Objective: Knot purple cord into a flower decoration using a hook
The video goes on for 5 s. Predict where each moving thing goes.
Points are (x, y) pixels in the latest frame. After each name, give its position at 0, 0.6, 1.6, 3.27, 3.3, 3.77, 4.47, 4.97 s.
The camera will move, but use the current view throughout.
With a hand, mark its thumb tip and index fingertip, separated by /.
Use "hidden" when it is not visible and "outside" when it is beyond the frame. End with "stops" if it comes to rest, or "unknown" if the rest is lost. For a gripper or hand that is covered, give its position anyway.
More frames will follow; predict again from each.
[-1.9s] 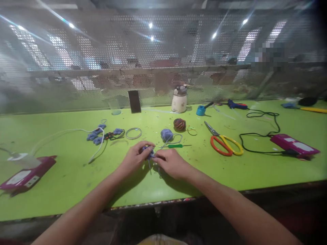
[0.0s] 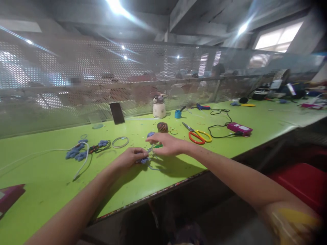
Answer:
purple crocheted flower: (145, 159) (143, 157) (144, 157) (142, 161) (142, 160) (144, 161) (141, 157) (137, 151)
orange and yellow scissors: (196, 134) (196, 134) (196, 134) (196, 134) (196, 134) (196, 134) (195, 134) (205, 133)
left hand: (151, 154)/(149, 157) (146, 152)/(148, 154) (147, 154)/(146, 158) (147, 162)/(149, 161) (147, 161)/(149, 161) (149, 159)/(147, 162) (146, 154)/(145, 156) (142, 147)/(141, 148)
right hand: (153, 152)/(146, 143) (146, 155)/(146, 155) (148, 154)/(147, 151) (148, 155)/(147, 157) (148, 155)/(147, 157) (147, 156)/(146, 158) (197, 140)/(195, 135) (205, 140)/(196, 133)

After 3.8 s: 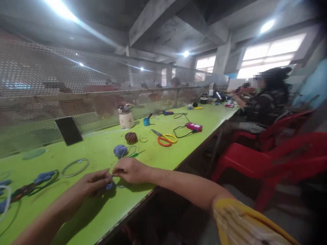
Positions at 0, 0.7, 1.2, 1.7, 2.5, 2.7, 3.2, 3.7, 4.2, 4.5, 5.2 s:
purple crocheted flower: (109, 183) (103, 179) (98, 173) (99, 170) (99, 173) (100, 173) (98, 173) (82, 168) (85, 158) (85, 149) (95, 154)
orange and yellow scissors: (163, 138) (162, 139) (168, 136) (146, 171) (139, 174) (139, 174) (139, 171) (158, 141) (162, 141) stops
scrap of purple yarn: hidden hidden hidden hidden hidden hidden hidden (104, 172) (104, 173) (100, 174) (178, 199)
left hand: (114, 179)/(113, 183) (109, 174)/(109, 176) (103, 166)/(103, 168) (102, 166)/(103, 165) (104, 167)/(105, 168) (104, 168)/(104, 169) (102, 167)/(102, 168) (87, 167)/(85, 157) (89, 161)/(85, 156) (91, 151)/(87, 146) (90, 157)/(96, 150)
right hand: (112, 175)/(112, 178) (165, 144)/(163, 140) (169, 142)/(162, 138) (134, 181)/(139, 173) (125, 182)/(133, 182) (125, 184)/(134, 184) (127, 178)/(136, 180) (158, 141)/(159, 138) (105, 170)/(110, 166) (105, 172)/(105, 175) (178, 162)/(170, 163)

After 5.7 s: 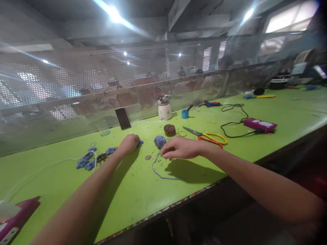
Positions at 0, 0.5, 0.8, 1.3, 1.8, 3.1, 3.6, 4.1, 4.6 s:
purple crocheted flower: (140, 143) (143, 143) (146, 154) (145, 155) (146, 158) stops
left hand: (137, 142)/(140, 143) (142, 143)/(143, 142) (145, 154)/(145, 151) (144, 157)/(145, 155) (144, 159)/(145, 158) (147, 162)/(149, 156) (146, 160)/(147, 156) stops
right hand: (165, 157)/(162, 159) (158, 148)/(157, 152) (158, 152)/(157, 155) (158, 154)/(157, 158) (156, 153)/(153, 155) (149, 160)/(145, 157) (151, 157)/(146, 158) (150, 160)/(147, 161) (151, 154)/(148, 147)

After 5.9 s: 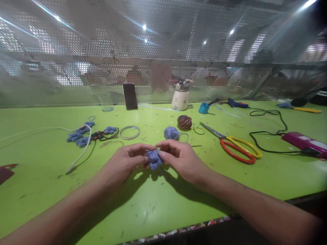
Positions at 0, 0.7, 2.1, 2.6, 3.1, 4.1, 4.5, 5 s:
purple crocheted flower: (154, 159) (126, 151) (111, 147) stops
left hand: (151, 160)/(156, 151) (121, 148)/(129, 140) unknown
right hand: (159, 153)/(154, 149) (161, 155)/(154, 154) (168, 141)/(171, 150) (170, 138)/(173, 148) (174, 133)/(173, 140) (175, 137)/(163, 127) (173, 134)/(165, 126) (175, 132)/(168, 123)

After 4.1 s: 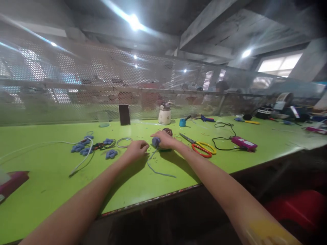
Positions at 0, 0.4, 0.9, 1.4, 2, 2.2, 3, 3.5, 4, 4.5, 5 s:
green-handled crochet hook: hidden hidden hidden (161, 149) (172, 131) (164, 134) (165, 143) (170, 138) (165, 145) stops
left hand: (149, 147)/(149, 151) (153, 159)/(150, 159) (153, 147)/(149, 148) (142, 136)/(142, 131) (130, 127)/(130, 123) (138, 132)/(139, 128) (145, 144)/(148, 143) (154, 137)/(154, 145) (141, 128)/(143, 135) (144, 131)/(147, 132) (135, 124)/(138, 126)
right hand: (161, 144)/(152, 137) (159, 142)/(154, 137) (161, 141)/(155, 134) (163, 153)/(160, 153) (168, 129)/(167, 131) (155, 133)/(155, 139) (156, 140)/(158, 141) (162, 131)/(165, 133) (155, 144)/(157, 143) (153, 146)/(155, 145) (152, 140)/(156, 143)

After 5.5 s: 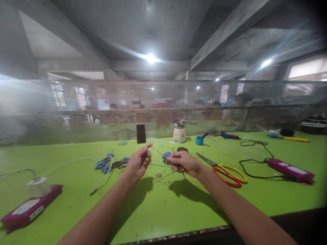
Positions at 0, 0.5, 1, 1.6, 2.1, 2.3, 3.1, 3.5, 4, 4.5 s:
green-handled crochet hook: (180, 165) (182, 162) (184, 160) (183, 162) (183, 163) (184, 164) (181, 170) (176, 166) (175, 167) (171, 168)
left hand: (149, 148)/(151, 145) (151, 150)/(150, 156) (152, 148)/(149, 156) (149, 150)/(149, 149) (152, 145)/(154, 139) (158, 156)/(156, 157) (163, 158)/(162, 146) (165, 161)/(161, 145) (166, 162)/(156, 143) (167, 166)/(158, 145)
right hand: (167, 160)/(169, 164) (172, 152)/(172, 156) (174, 149)/(175, 153) (173, 154)/(175, 158) (170, 157)/(173, 161) (172, 158)/(173, 162) (165, 163)/(166, 167) (163, 168)/(165, 173) (164, 167)/(170, 175) (164, 171)/(171, 176)

